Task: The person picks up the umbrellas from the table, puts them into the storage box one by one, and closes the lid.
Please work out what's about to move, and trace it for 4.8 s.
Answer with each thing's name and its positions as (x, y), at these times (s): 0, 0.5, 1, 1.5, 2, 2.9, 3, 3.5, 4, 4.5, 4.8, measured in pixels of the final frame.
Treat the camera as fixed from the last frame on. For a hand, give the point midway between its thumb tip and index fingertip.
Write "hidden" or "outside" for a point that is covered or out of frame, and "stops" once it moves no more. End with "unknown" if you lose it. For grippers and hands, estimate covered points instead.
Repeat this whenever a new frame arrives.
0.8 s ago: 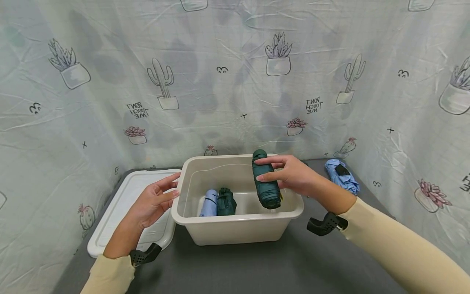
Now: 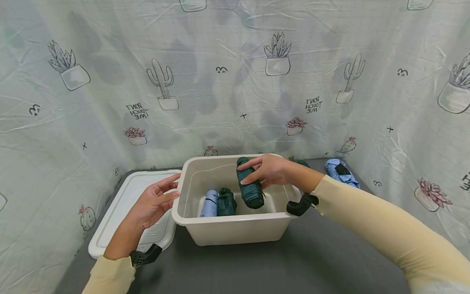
dark green folded umbrella: (250, 183) (246, 189) (244, 194) (249, 204) stops
right hand: (238, 176) (233, 184) (232, 191) (234, 193) (236, 184) (268, 161) (273, 160) (304, 153) (330, 154) (334, 158) (335, 163)

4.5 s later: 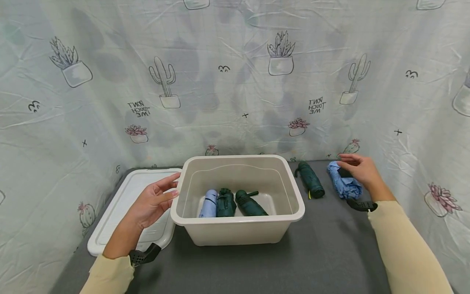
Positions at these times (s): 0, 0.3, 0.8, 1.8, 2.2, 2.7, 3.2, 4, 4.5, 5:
right hand: (337, 160) (338, 165) (336, 171) (334, 177) (332, 179) stops

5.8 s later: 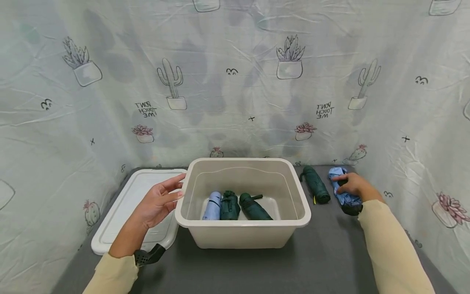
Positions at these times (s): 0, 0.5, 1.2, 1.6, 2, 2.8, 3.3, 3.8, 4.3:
loosely folded light blue umbrella: (345, 187) (340, 187) (324, 175) (313, 174) (294, 176) (269, 188) (267, 196) (267, 204) (271, 204)
right hand: (335, 187) (329, 184) (313, 168) (301, 163) (283, 163) (254, 179) (252, 190) (258, 193) (268, 178)

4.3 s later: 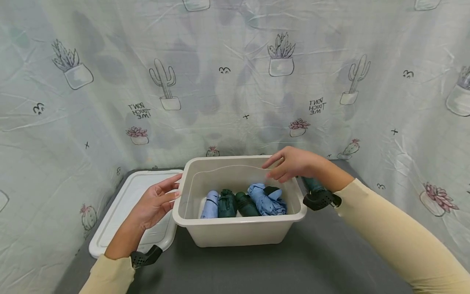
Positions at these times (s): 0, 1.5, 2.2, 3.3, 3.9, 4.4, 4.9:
right hand: (264, 173) (303, 159) (304, 170) (302, 175) stops

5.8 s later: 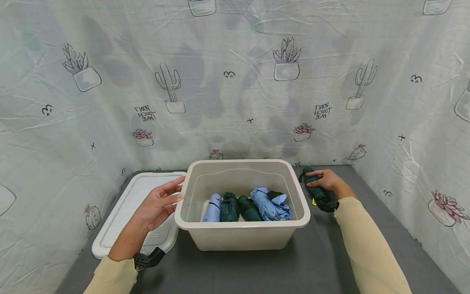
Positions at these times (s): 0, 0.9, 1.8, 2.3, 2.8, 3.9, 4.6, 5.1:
dark green folded umbrella with yellow tag: (316, 185) (315, 186) (318, 185) (315, 177) (293, 178) (234, 192) (219, 198) (214, 208)
right hand: (306, 182) (307, 182) (310, 176) (307, 166) (284, 165) (222, 184) (208, 193) (208, 199)

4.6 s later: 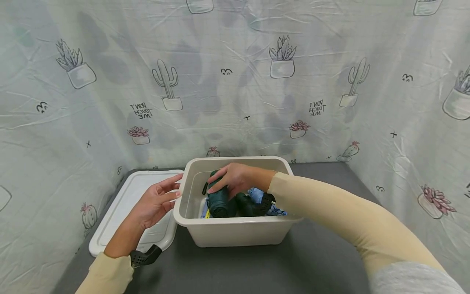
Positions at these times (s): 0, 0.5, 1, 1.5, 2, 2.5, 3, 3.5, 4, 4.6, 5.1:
dark green folded umbrella with yellow tag: (217, 194) (212, 205) stops
left hand: (179, 184) (179, 184) (178, 184) (173, 178) (153, 168) (145, 170) (139, 184) (138, 195) (141, 198) stops
right hand: (206, 189) (206, 196) (216, 189) (246, 161) (303, 147) (322, 148) (315, 161) (300, 194) (292, 218) (292, 223) (294, 224)

